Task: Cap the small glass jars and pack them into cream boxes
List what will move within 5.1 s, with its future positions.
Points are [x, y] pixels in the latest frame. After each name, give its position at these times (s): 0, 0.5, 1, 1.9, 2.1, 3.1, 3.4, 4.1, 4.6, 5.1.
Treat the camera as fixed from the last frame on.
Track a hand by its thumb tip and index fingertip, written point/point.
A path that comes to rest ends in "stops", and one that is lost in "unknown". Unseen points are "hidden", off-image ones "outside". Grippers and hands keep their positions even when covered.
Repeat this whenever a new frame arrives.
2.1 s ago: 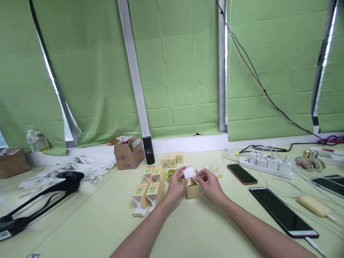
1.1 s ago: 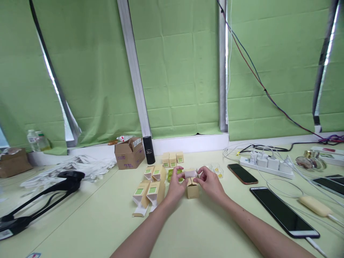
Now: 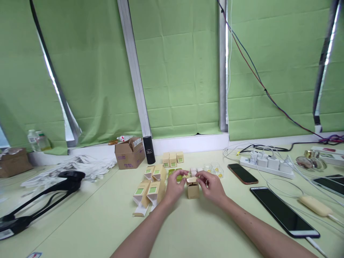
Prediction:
small cream box with green label: [193, 189] [193, 190] [193, 190] [193, 189] [193, 189] [193, 187] [193, 187] [194, 187] [194, 187] [192, 164]
left hand: [186, 179]/[187, 177] [188, 183]/[190, 183] [187, 185]/[190, 186] [186, 187]/[188, 190] [186, 188]/[188, 190] [181, 180]/[186, 177] [183, 180]/[189, 176] [179, 179]/[183, 182] [180, 181]/[183, 182] [181, 184]/[185, 184]
right hand: [199, 180]/[196, 179] [199, 182]/[197, 183] [200, 184]/[197, 186] [201, 186]/[199, 190] [201, 186]/[199, 191] [202, 182]/[201, 179] [201, 189]/[199, 184] [207, 181]/[206, 180] [201, 185]/[197, 173] [195, 164]/[192, 157]

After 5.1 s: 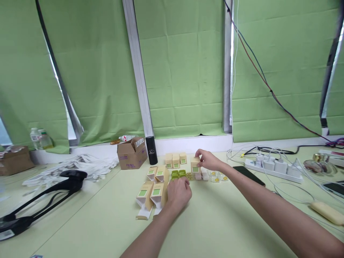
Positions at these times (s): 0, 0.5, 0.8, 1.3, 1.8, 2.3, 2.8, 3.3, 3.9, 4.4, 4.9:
small cream box with green label: [196, 166] [187, 163] [187, 164] [183, 163] [186, 161] stops
green square jar: [182, 174] [182, 174] [182, 174] [182, 174] [182, 174] [182, 174] [188, 180] [200, 176] stops
left hand: [185, 185]/[189, 186] [187, 189]/[191, 189] [189, 189]/[193, 188] [191, 190]/[194, 190] [187, 186]/[190, 186] [176, 181]/[179, 183] [181, 184]/[186, 187] [191, 182]/[196, 175] [194, 179]/[195, 171] [194, 177]/[195, 183] [194, 181]/[198, 169]
right hand: [199, 165]/[196, 158] [193, 163]/[188, 159] [193, 164]/[189, 162] [192, 167]/[185, 163] [199, 171]/[196, 171] [202, 192]/[199, 191] [201, 189]/[196, 181] [203, 181]/[201, 170] [202, 180]/[205, 171] [199, 183]/[201, 172] [199, 183]/[200, 174]

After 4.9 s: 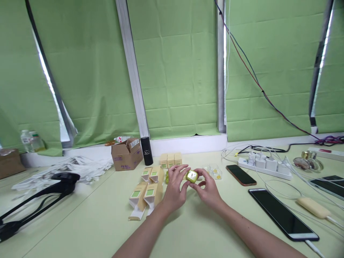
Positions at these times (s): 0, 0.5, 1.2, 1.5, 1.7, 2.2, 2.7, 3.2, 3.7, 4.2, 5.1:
green square jar: [192, 176] [191, 176] [176, 168] [174, 169] [174, 167] [177, 168] [183, 172] [186, 174] [188, 175] [189, 176] [190, 178]
small gold ring: hidden hidden hidden [184, 175] [185, 178] [189, 186] [194, 177] [193, 175] [192, 175] [192, 176] [193, 178]
left hand: [187, 181]/[190, 169] [191, 183]/[193, 169] [180, 172]/[174, 163] [177, 171]/[173, 161] [177, 171]/[172, 160] [180, 173]/[175, 162] [185, 177]/[181, 166] [188, 179]/[185, 168] [191, 181]/[187, 169] [191, 182]/[188, 170] [192, 186]/[191, 173]
right hand: [192, 183]/[193, 174] [191, 181]/[192, 173] [194, 181]/[190, 180] [185, 178]/[184, 179] [185, 177]/[182, 179] [187, 185]/[189, 188] [195, 172]/[197, 176] [195, 172]/[194, 172] [194, 176]/[194, 176] [196, 177]/[191, 176] [195, 178]/[192, 179]

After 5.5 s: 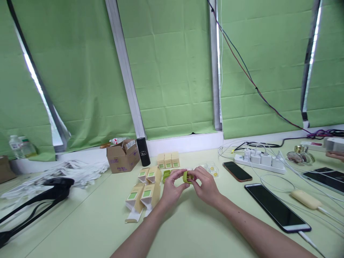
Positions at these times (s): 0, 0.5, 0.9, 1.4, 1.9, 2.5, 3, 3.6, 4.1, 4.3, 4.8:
left hand: [188, 184]/[187, 171] [188, 182]/[184, 168] [182, 176]/[183, 177] [182, 176]/[183, 179] [182, 176]/[182, 179] [181, 176]/[181, 179] [179, 175]/[179, 178] [183, 182]/[183, 170] stops
right hand: [192, 178]/[188, 176] [192, 181]/[186, 171] [192, 181]/[187, 172] [190, 181]/[186, 172] [190, 181]/[187, 172] [191, 181]/[187, 172] [191, 180]/[188, 171] [193, 180]/[189, 169] [192, 180]/[185, 177] stops

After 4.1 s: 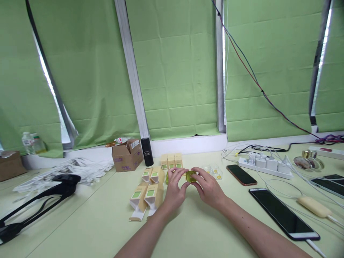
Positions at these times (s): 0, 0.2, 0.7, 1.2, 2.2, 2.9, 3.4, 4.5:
left hand: [188, 181]/[190, 172] [188, 181]/[189, 172] [187, 181]/[189, 172] [187, 180]/[189, 171] [188, 178]/[187, 169] [184, 174]/[186, 183] [187, 179]/[188, 182] [190, 181]/[190, 171]
right hand: [195, 181]/[189, 177] [195, 181]/[189, 177] [195, 181]/[188, 176] [195, 181]/[189, 177] [196, 183]/[192, 171] [197, 182]/[189, 173] [196, 180]/[192, 170] [199, 172]/[197, 168]

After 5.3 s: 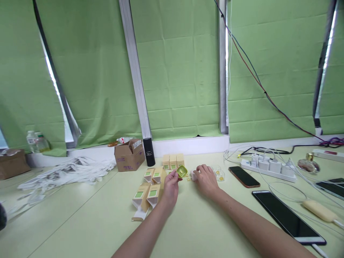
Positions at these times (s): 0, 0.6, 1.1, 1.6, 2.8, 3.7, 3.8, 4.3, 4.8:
green square jar: [182, 171] [180, 171] [181, 172] [183, 174] [187, 176] [189, 175] [189, 175] [189, 175] [186, 173]
left hand: [179, 172]/[182, 171] [177, 172]/[179, 170] [178, 172]/[180, 169] [181, 172]/[183, 169] [189, 175]/[187, 171] [193, 180]/[188, 171] [193, 180]/[188, 170] [192, 179]/[190, 170] [189, 176]/[189, 171]
right hand: [198, 179]/[195, 176] [194, 172]/[193, 170] [196, 175]/[193, 173] [195, 177]/[194, 170] [192, 175]/[193, 175] [193, 174]/[194, 176] [193, 175]/[194, 176] [192, 175]/[196, 177] [191, 181]/[193, 173]

